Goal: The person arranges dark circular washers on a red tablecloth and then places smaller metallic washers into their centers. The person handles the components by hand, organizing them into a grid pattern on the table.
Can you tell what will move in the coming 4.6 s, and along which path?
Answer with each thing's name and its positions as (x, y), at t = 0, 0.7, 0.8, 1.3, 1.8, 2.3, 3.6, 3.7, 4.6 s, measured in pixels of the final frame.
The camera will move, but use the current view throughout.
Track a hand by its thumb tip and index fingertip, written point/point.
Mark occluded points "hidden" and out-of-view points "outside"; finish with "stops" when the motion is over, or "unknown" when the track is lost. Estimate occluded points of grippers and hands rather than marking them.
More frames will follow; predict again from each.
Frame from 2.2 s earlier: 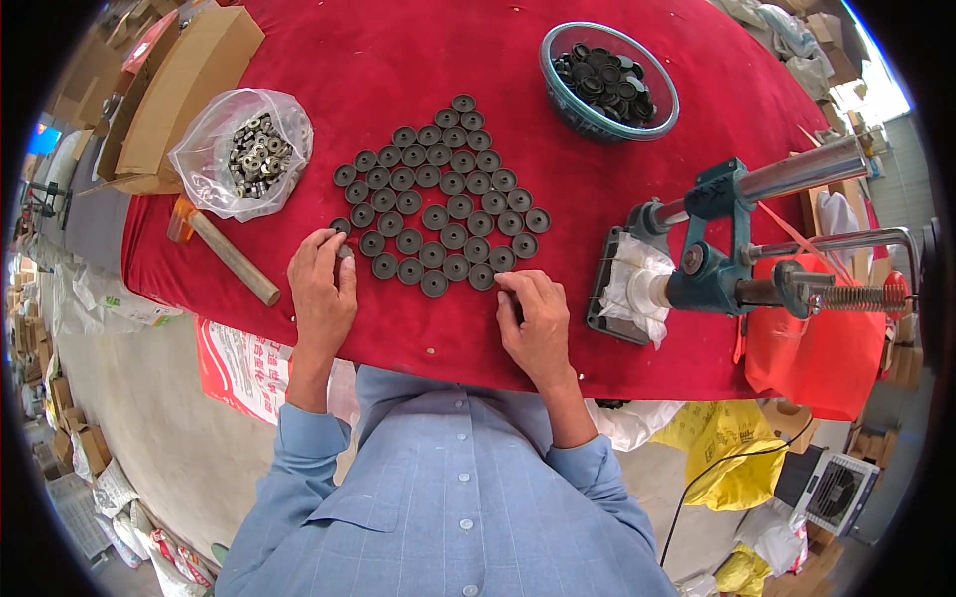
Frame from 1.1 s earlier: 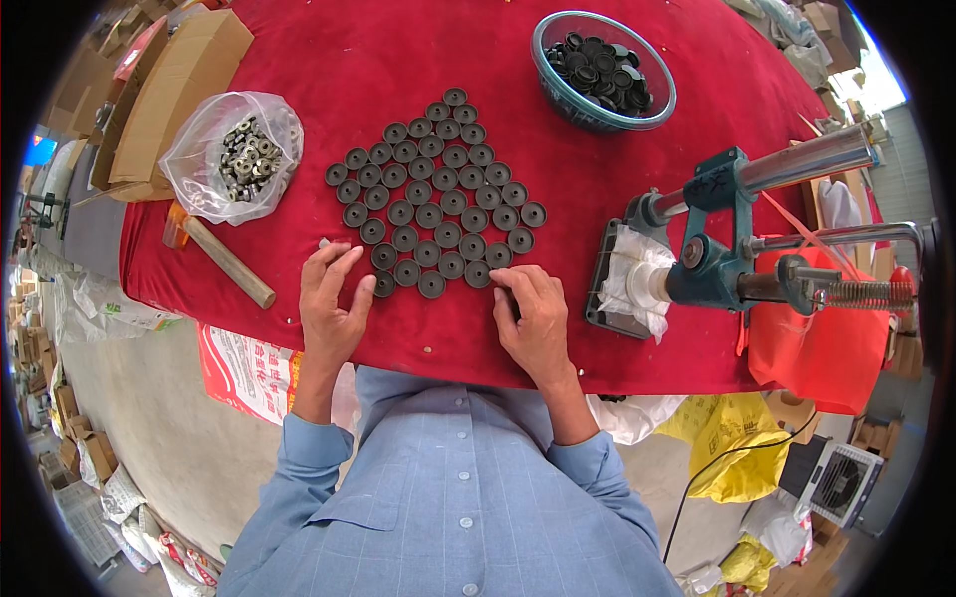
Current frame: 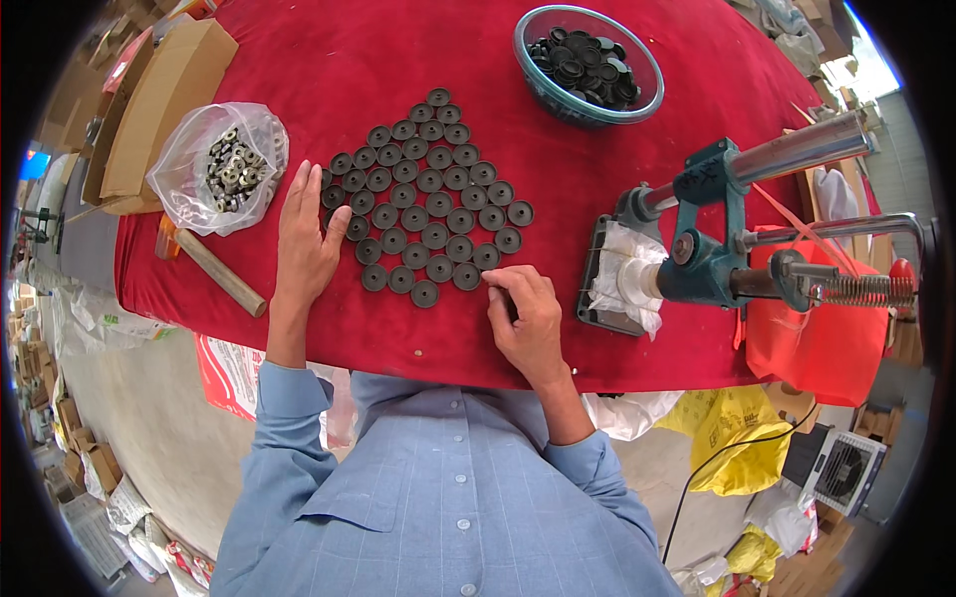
left hand: (344, 207)/(316, 167) (326, 226)/(309, 190) (324, 251)/(307, 215) (338, 307)/(315, 272) (328, 332)/(311, 304) (327, 309)/(319, 284) (276, 136)/(237, 133) (283, 139)/(243, 134) (278, 142)/(255, 139)
right hand: (494, 292)/(490, 275) (497, 293)/(493, 276) (497, 295)/(494, 277) (528, 343)/(521, 318) (521, 376)/(514, 350) (526, 338)/(520, 320) (514, 325)/(513, 315) stops

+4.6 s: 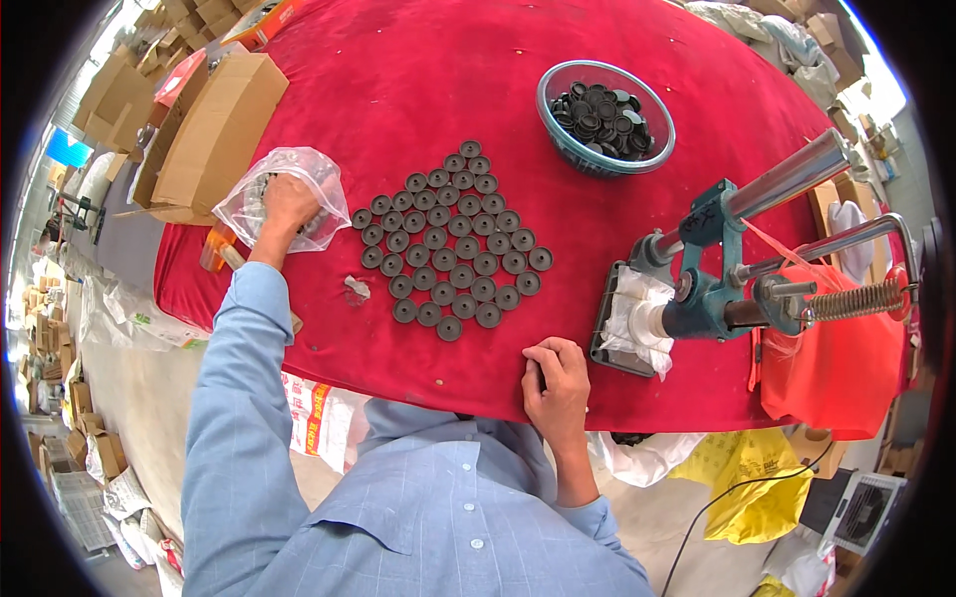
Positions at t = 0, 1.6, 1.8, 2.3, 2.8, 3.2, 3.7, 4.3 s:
handful of metal washers: hidden (312, 178) (295, 189) (356, 227) (443, 202) (441, 196) (495, 196) (444, 209)
left hand: (326, 178)/(304, 173) (325, 179)/(311, 169) (304, 168)/(303, 173) (346, 193)/(355, 191) (430, 172)/(439, 159) (410, 169)/(419, 153) (394, 175)/(408, 157) (331, 198)/(309, 178)
right hand: (531, 363)/(531, 352) (536, 363)/(534, 352) (536, 362)/(535, 351) (451, 299)/(454, 258) (436, 216)/(442, 185) (449, 172)/(451, 163) (491, 170)/(490, 158) (464, 181)/(462, 162)

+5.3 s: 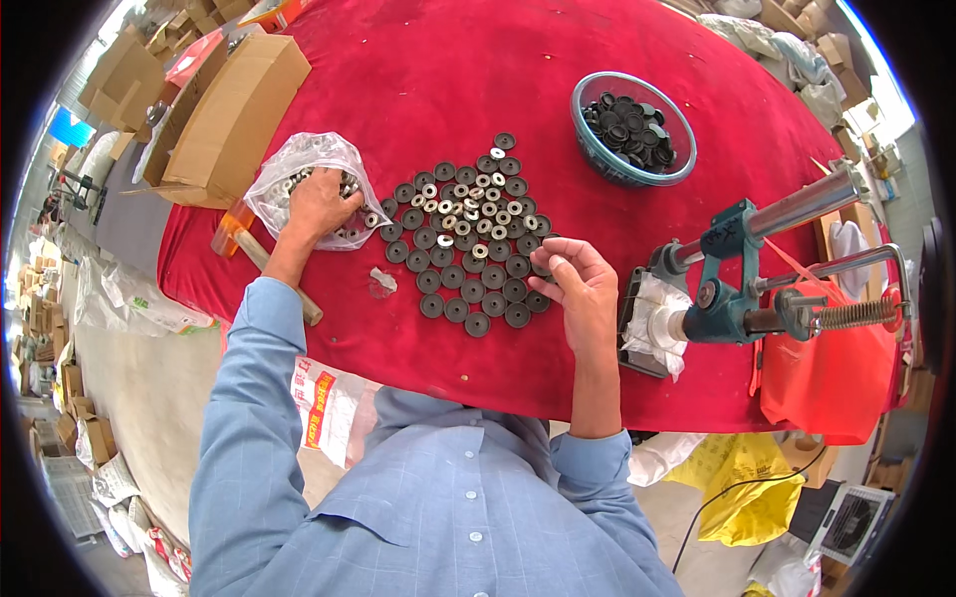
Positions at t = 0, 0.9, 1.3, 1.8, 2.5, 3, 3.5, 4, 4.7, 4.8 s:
clear plastic bag of metal washers: (315, 188) (315, 188) (315, 188) (315, 188) (285, 158) (289, 174) stops
handful of metal washers: (332, 188) (390, 244) (456, 262) (477, 268) (477, 268) (477, 268) (477, 268) hidden hidden hidden
left hand: (357, 193)/(339, 175) (379, 197)/(394, 202) (430, 222)/(441, 238) (364, 230)/(377, 223) (299, 206)/(290, 206) (371, 286)/(360, 277) (450, 346)/(442, 330) (447, 337)/(451, 320) (433, 344)/(428, 329) (438, 341)/(433, 327)
right hand: (553, 257)/(544, 243) (432, 301)/(432, 266) (455, 283)/(461, 243) (536, 271)/(534, 243) (544, 285)/(538, 269) (563, 234)/(566, 217) (566, 267)/(569, 254) (533, 325)/(533, 310) (524, 328)/(523, 312) (528, 338)/(524, 321)

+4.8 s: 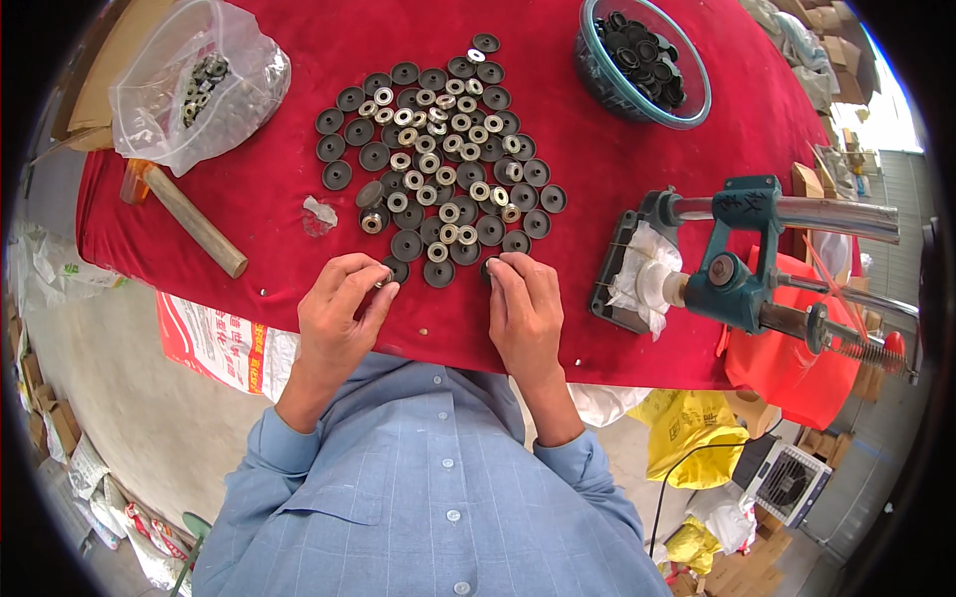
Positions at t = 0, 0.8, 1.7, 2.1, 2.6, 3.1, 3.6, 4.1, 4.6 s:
dark round washer: (394, 270) (398, 270) (407, 278) (406, 276) (406, 286) stops
small metal washer: (382, 279) (393, 268) (403, 275) (402, 274) (406, 286) stops
left hand: (390, 285)/(384, 271) (392, 280)/(389, 269) (394, 305)/(409, 282) (396, 304)/(412, 280) (370, 246)/(369, 224) (380, 235)/(383, 207) (364, 244)/(372, 214) (366, 242)/(372, 213) (380, 256)/(378, 224)
right hand: (497, 281)/(494, 261) (493, 314)/(493, 275) (432, 264)/(439, 246) (436, 283)/(443, 267) (443, 308)/(444, 276) (440, 302)/(442, 272) (433, 304)/(433, 272) (480, 268)/(475, 234) (467, 244)/(469, 226)

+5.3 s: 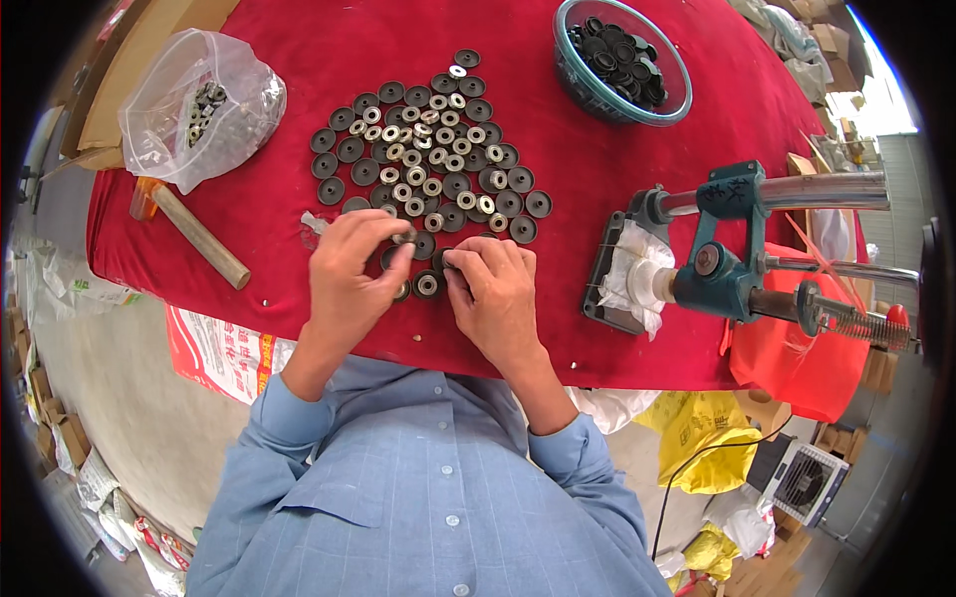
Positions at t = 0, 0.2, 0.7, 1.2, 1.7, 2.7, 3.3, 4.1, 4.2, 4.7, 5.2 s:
small metal washer: hidden hidden hidden hidden hidden hidden hidden (325, 219) (324, 219) (348, 202) (354, 202)
left hand: (399, 247)/(401, 224) (376, 267)/(378, 247) (389, 277)/(397, 257) (395, 291)/(398, 259) (363, 226)/(359, 197) (379, 241)/(379, 218) (378, 242)/(376, 220) (325, 230)/(318, 209) (326, 229)/(321, 207) (347, 217)/(348, 197) (352, 232)/(358, 204)
right hand: (451, 274)/(452, 256) (446, 276)/(442, 258) (445, 289)/(444, 258) (454, 281)/(448, 249) (436, 234)/(426, 216) (425, 272)/(422, 246) (500, 231)/(504, 213) (511, 282)/(512, 261) (510, 290)/(507, 265) (502, 302)/(502, 275) (508, 258)/(510, 227)

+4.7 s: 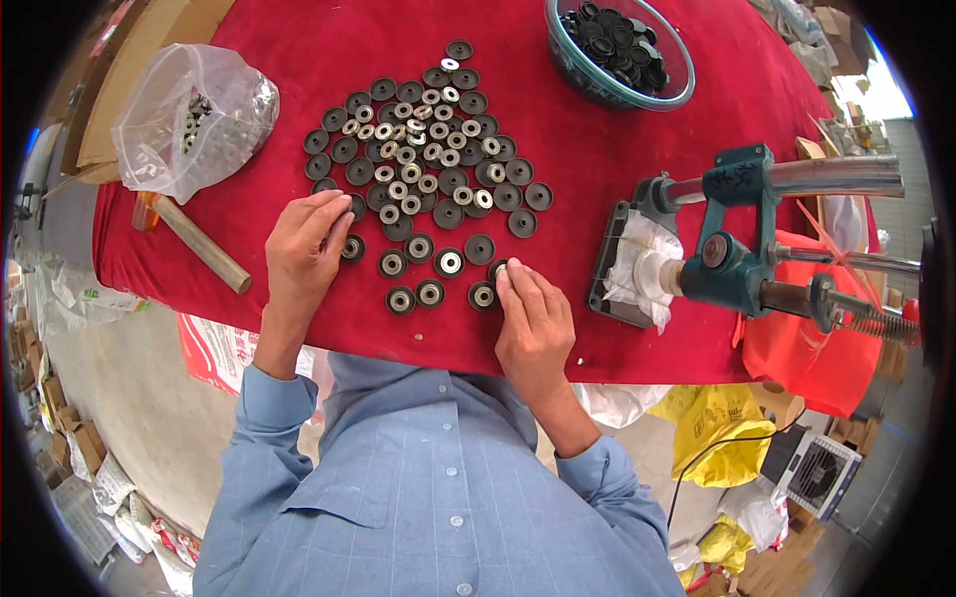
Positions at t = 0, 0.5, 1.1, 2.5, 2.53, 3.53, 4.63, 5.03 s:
left hand: (345, 217)/(345, 197) (351, 231)/(355, 203) (356, 244)/(363, 205) (387, 230)/(387, 200) (390, 230)/(390, 201) (389, 232)/(396, 211) (399, 253)/(402, 224) (393, 263)/(398, 229)
right hand: (505, 297)/(504, 269) (509, 252)/(509, 220) (464, 215)/(464, 195) (483, 290)/(481, 258) (483, 289)/(480, 256) (466, 220)/(471, 201) (497, 244)/(489, 206) (490, 231)/(482, 199)

